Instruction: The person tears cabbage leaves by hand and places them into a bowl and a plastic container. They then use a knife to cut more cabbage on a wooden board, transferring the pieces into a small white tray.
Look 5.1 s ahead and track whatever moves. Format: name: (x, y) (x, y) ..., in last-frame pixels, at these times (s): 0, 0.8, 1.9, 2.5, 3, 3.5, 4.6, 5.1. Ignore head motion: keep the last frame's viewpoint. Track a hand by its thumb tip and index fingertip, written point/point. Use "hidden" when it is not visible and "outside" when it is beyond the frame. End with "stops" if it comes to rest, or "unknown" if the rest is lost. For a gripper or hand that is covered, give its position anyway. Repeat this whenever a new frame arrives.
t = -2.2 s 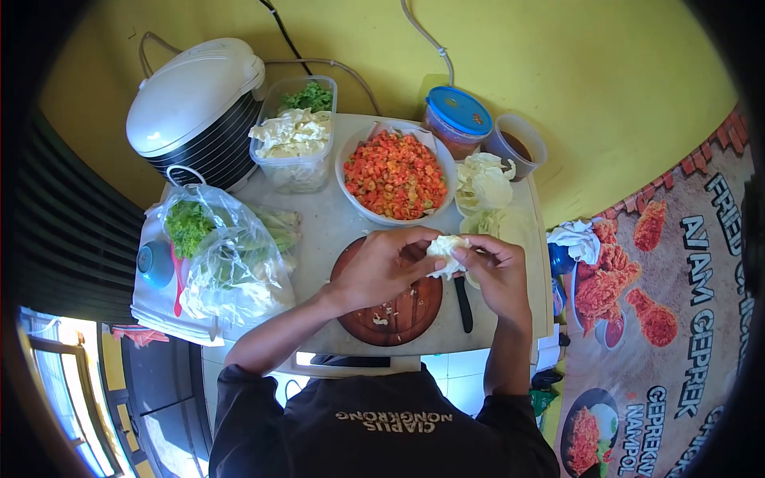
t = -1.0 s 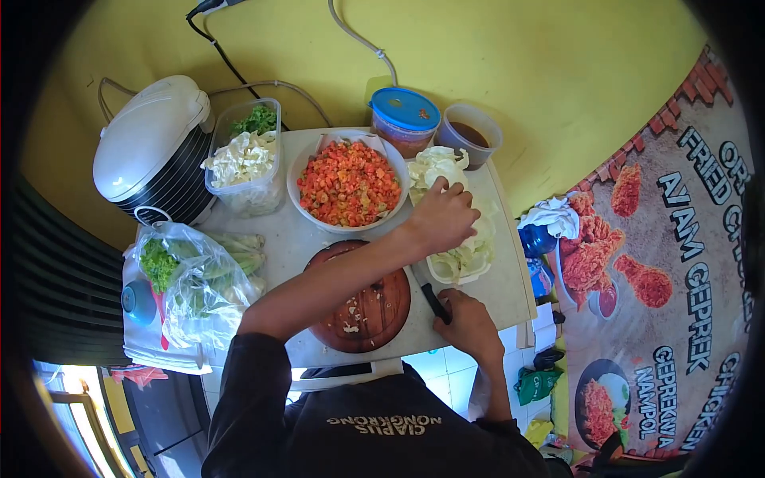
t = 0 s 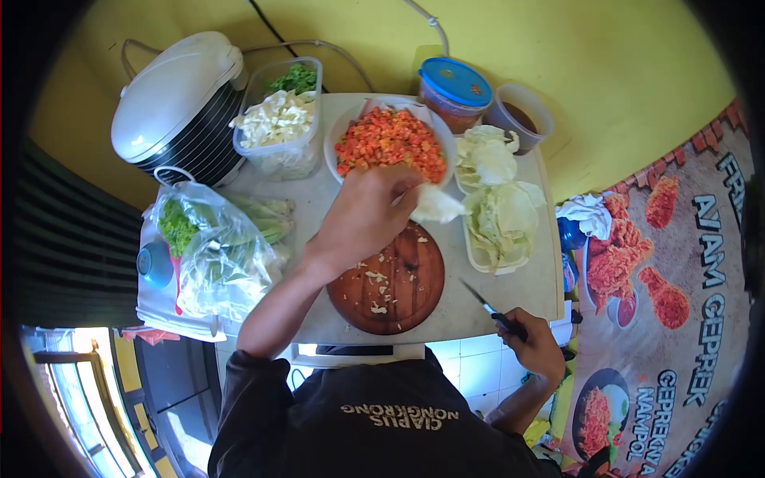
black-handled knife: (490, 311) (395, 284) (410, 304) (419, 228) (317, 42) (314, 54) (551, 201) (473, 238)
small cabbage leaf: (436, 206) (385, 274) (375, 280) (404, 254) (297, 96) (285, 111) hidden hidden
pale cabbage leaf: hidden hidden hidden hidden hidden hidden (519, 210) (419, 253)
left hand: (420, 191)/(419, 181) (371, 276)/(368, 263) (367, 271)/(362, 263) (389, 255)/(385, 244) (368, 280)/(364, 266) (165, 273)/(161, 262) (393, 274)/(395, 263) (408, 270)/(394, 221)
right hand: (502, 337)/(502, 326) (423, 326)/(429, 307) (441, 336)/(452, 334) (416, 252)/(418, 244) (307, 87)/(320, 86) (316, 82)/(330, 86) (537, 224)/(547, 217) (456, 241)/(464, 234)

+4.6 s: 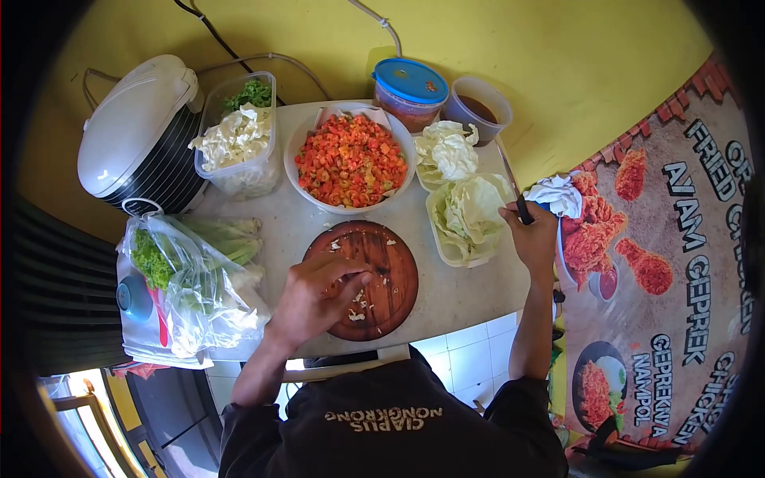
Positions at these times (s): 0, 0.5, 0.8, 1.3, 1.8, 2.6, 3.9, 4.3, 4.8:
black-handled knife: (515, 189) (448, 236) (376, 279) (359, 276) (418, 262) (399, 236) (518, 169) (563, 176) (427, 216)
pale cabbage leaf: (484, 201) (387, 258) (350, 262) (348, 261) (346, 264) (289, 195) (213, 148) stops
pale cabbage leaf: hidden hidden hidden hidden hidden hidden (482, 197) (504, 168) (358, 248)
left hand: (364, 281)/(364, 270) (378, 275)/(359, 228) (329, 269)/(320, 252) (328, 267)/(319, 259) (328, 269)/(318, 254) (283, 190)/(274, 169) (316, 221)/(302, 193) (364, 248)/(359, 218) (338, 258)/(328, 233)
right hand: (504, 213)/(514, 205) (423, 241)/(431, 232) (376, 291)/(376, 271) (380, 308)/(387, 290) (427, 293)/(430, 287) (409, 267)/(406, 263) (496, 184)/(504, 186) (535, 168)/(544, 167) (403, 237)/(409, 229)

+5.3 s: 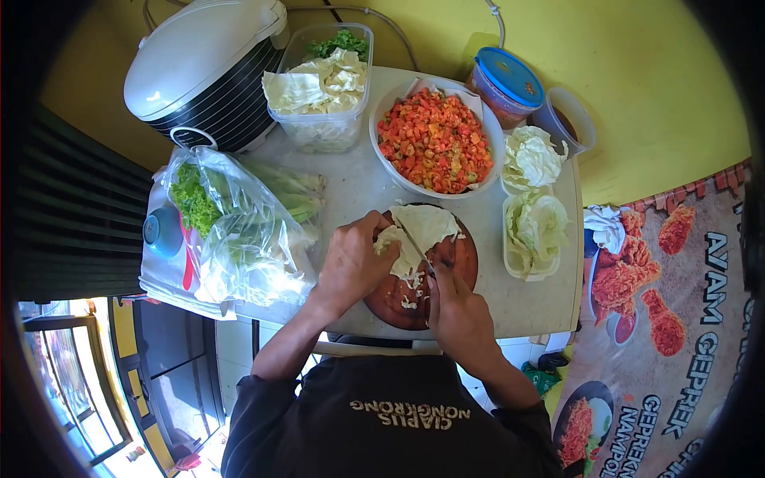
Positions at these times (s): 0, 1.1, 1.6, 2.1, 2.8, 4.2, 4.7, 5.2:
black-handled knife: (418, 251) (452, 305) (435, 234) (439, 216) (508, 234) (558, 226) (458, 231) (423, 279)
pale cabbage leaf: (417, 237) (419, 251) (411, 266) (421, 269) (324, 78) (313, 87) stops
pale cabbage leaf: hidden hidden hidden hidden hidden (498, 249) (423, 271) (425, 270)
left hand: (395, 240)/(384, 228) (402, 255)/(393, 239) (401, 275)/(403, 261) (416, 265)/(412, 251) (312, 76)/(305, 55) (469, 276)/(469, 238) (415, 270)/(405, 243) (410, 298)/(407, 275)
right hand: (433, 288)/(440, 266) (472, 347)/(474, 329) (427, 269)/(441, 224) (439, 252)/(443, 230) (496, 268)/(496, 255) (522, 238)/(529, 236) (458, 257)/(465, 230) (444, 332)/(437, 290)

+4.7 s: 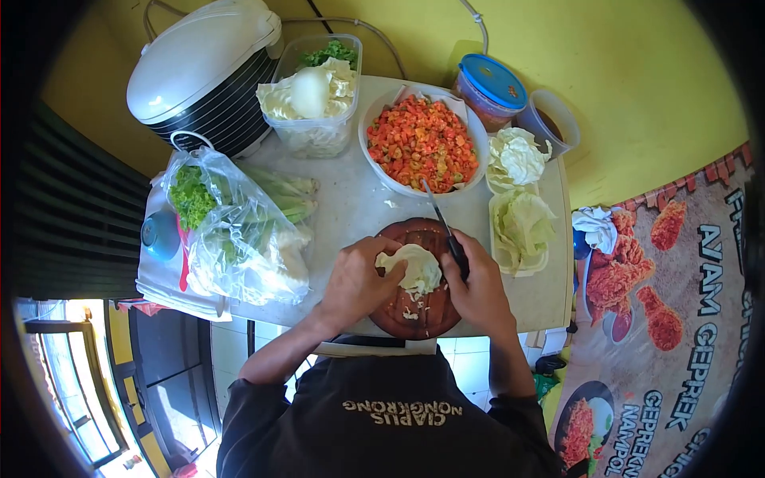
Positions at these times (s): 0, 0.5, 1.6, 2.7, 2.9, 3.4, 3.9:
black-handled knife: (445, 227) (413, 276) (471, 302) (409, 39) (339, 60) (421, 57) (540, 248)
pale cabbage leaf: (412, 268) (415, 266) (427, 258) (358, 73) (308, 90) stops
left hand: (405, 267)/(394, 241) (401, 294)/(397, 272) (399, 295)/(391, 261) (170, 251)/(150, 239) (225, 273)/(217, 249) (216, 275)/(214, 249) (232, 284)/(229, 273)
right hand: (446, 252)/(451, 227) (435, 328)/(427, 286) (474, 330)/(479, 308) (374, 76)/(388, 79) (333, 92)/(343, 85) (408, 88)/(409, 96) (530, 246)/(536, 236)

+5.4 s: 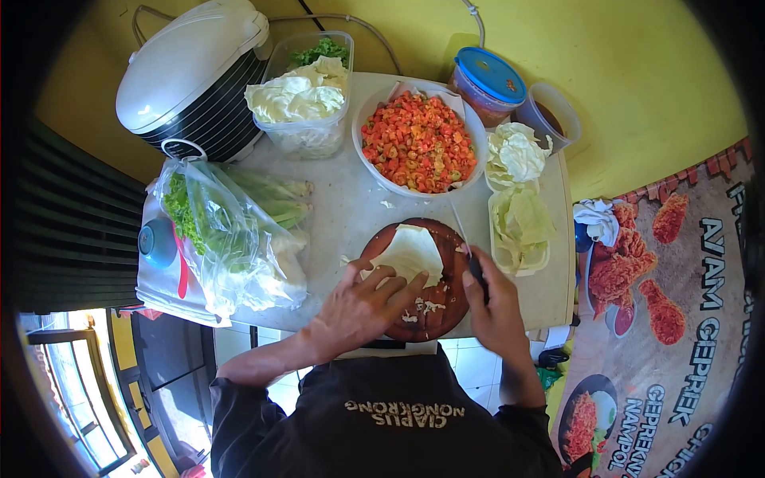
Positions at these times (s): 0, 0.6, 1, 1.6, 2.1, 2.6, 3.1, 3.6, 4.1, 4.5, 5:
black-handled knife: (466, 245) (442, 296) (424, 278) (415, 277) (454, 319) (422, 309) (389, 278) (441, 328) (478, 264) (446, 226) (478, 240)
large cabbage leaf: (409, 255) (413, 247) (414, 266) (411, 263) (399, 282) (402, 286) (408, 280) (420, 285) (431, 271) (420, 254) (367, 142)
left hand: (401, 310)/(417, 288) (417, 285)/(395, 238) (399, 303)/(397, 247) (390, 292)/(379, 254) (383, 307)/(375, 276) (373, 306)/(382, 282) (388, 297)/(389, 286) (386, 289)/(384, 281) (424, 286)/(424, 245) (420, 269)/(410, 245) (361, 149)/(331, 98)
right hand: (467, 277)/(469, 248) (446, 323)/(450, 295) (439, 323)/(439, 286) (444, 344)/(436, 295) (481, 360)/(475, 330) (440, 338)/(424, 303) (436, 339)/(410, 296) (475, 374)/(454, 335) (475, 293)/(482, 284) (441, 253)/(455, 243) (463, 263)/(471, 264)

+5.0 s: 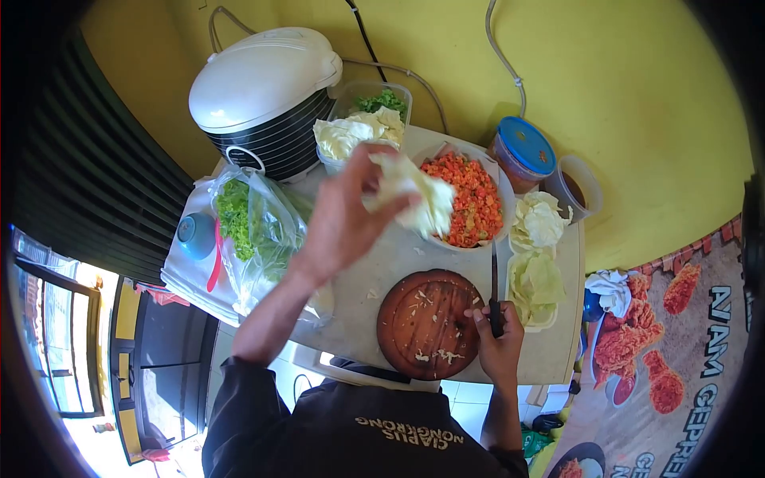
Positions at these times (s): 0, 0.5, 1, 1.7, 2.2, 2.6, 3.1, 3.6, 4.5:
black-handled knife: (494, 293) (488, 292) (586, 280) (565, 270) (592, 226) (472, 349) (472, 295) (480, 287) (520, 177)
large cabbage leaf: (415, 194) (372, 136) (365, 138) stops
crinkled white cabbage leaf: (540, 220) (540, 220) (540, 220) (540, 220) (554, 224) (433, 307) (422, 312) (436, 313) (475, 210)
left hand: (412, 199)/(395, 152) (350, 155)/(345, 131) (353, 136)/(347, 101) (411, 324)/(427, 299) (408, 320)/(423, 294) (425, 301)/(434, 288) (428, 306)/(429, 288) (440, 309)/(444, 291) (340, 157)/(337, 132)
right hand: (477, 311)/(484, 313) (472, 316)/(479, 316) (567, 294)/(575, 293) (557, 281)/(568, 278) (553, 237)/(562, 246) (460, 328)/(462, 322) (437, 319)/(445, 304) (442, 311)/(441, 306) (477, 202)/(481, 196)

